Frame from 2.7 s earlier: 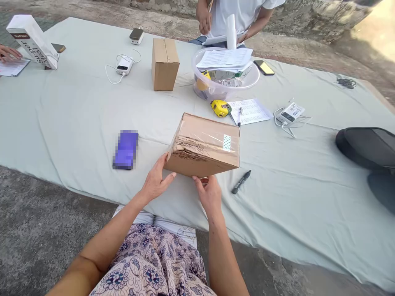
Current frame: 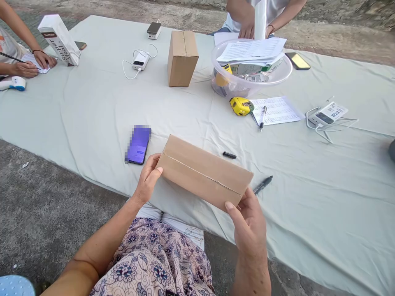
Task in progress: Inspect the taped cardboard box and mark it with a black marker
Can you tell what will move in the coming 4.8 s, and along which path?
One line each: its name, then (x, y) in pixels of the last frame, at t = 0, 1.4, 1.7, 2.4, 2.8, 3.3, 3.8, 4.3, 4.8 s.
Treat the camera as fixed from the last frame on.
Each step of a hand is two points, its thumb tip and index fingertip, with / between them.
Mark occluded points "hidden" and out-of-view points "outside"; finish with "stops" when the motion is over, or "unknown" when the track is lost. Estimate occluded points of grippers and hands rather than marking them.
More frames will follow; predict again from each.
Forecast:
long taped cardboard box with a crumpled corner: (204, 173) (210, 160) (208, 162) (208, 167) (211, 171) (215, 176) (197, 174) (199, 171) (212, 180)
left hand: (162, 168)/(165, 156) (166, 167)/(173, 152) (163, 173)/(169, 156) (164, 175)/(169, 157) (167, 174)/(179, 158) (167, 175)/(178, 164) (157, 191)/(166, 174) (162, 182)/(163, 172) (173, 197)/(172, 165)
right hand: (227, 199)/(238, 180) (226, 190)/(227, 185) (216, 191)/(220, 185) (243, 196)/(220, 185) (246, 200)/(229, 185) (247, 208)/(230, 187) (229, 208)/(235, 177) (222, 210)/(226, 187) (255, 222)/(238, 189)

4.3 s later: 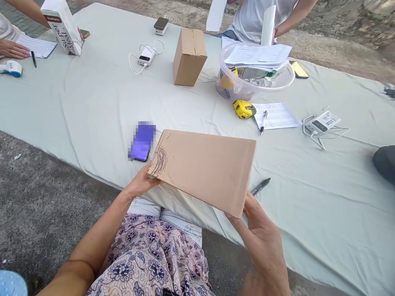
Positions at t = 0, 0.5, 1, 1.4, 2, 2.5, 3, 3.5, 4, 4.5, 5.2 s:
long taped cardboard box with a crumpled corner: (205, 170) (219, 179) (228, 182) (232, 183) (228, 191) (224, 182) (205, 177) (209, 176) (224, 173) (225, 174) (222, 168)
left hand: (167, 180)/(167, 169) (180, 194)/(177, 163) (166, 168)/(179, 161) (179, 170)/(184, 162) (178, 180)/(181, 163) (176, 188)/(178, 166) (161, 171)/(164, 165) (161, 169)/(166, 164) (173, 181)/(172, 168) (164, 170)/(176, 166) (173, 169)/(175, 150)
right hand: (228, 209)/(232, 186) (262, 220)/(243, 189) (245, 221)/(247, 199) (249, 220)/(253, 200) (282, 229)/(248, 192) (264, 208)/(253, 178) (233, 205)/(229, 184) (236, 205)/(239, 181) (239, 205)/(242, 188) (277, 222)/(246, 195) (229, 207)/(231, 193)

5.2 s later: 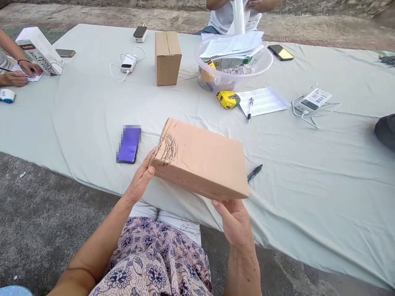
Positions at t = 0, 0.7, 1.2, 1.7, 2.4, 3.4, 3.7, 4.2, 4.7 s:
long taped cardboard box with a crumpled corner: (201, 160) (200, 147) (204, 157) (203, 154) (204, 156) (201, 156) (202, 155) (207, 151) (209, 152)
left hand: (151, 166)/(156, 149) (172, 161)/(155, 124) (180, 165)/(181, 130) (186, 149)/(179, 116) (184, 150)/(180, 125) (175, 176)/(174, 132) (171, 174)/(171, 135) (168, 156)/(183, 151) (173, 161)/(181, 142)
right hand: (214, 198)/(216, 185) (183, 204)/(182, 193) (220, 178)/(243, 157) (206, 172)/(234, 155) (202, 178)/(235, 163) (194, 170)/(193, 160) (199, 167)/(195, 166) (201, 167)/(204, 169) (202, 168)/(199, 168)

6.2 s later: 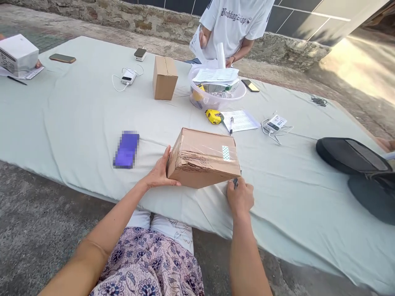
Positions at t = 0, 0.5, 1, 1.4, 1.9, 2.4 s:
long taped cardboard box with a crumpled corner: (203, 158) (195, 150) stops
black marker: (236, 182) (287, 180) (164, 191) (180, 214) (249, 187) (197, 198)
left hand: (178, 187)/(167, 145) (178, 180)/(161, 148) (178, 173)/(160, 148) (180, 179)/(159, 148) (179, 178)/(160, 149) (179, 180)/(162, 147)
right hand: (230, 179)/(233, 175) (258, 181)/(279, 161) (170, 182)/(158, 184) (169, 202)/(169, 198) (231, 181)/(231, 175) (191, 193)/(188, 188)

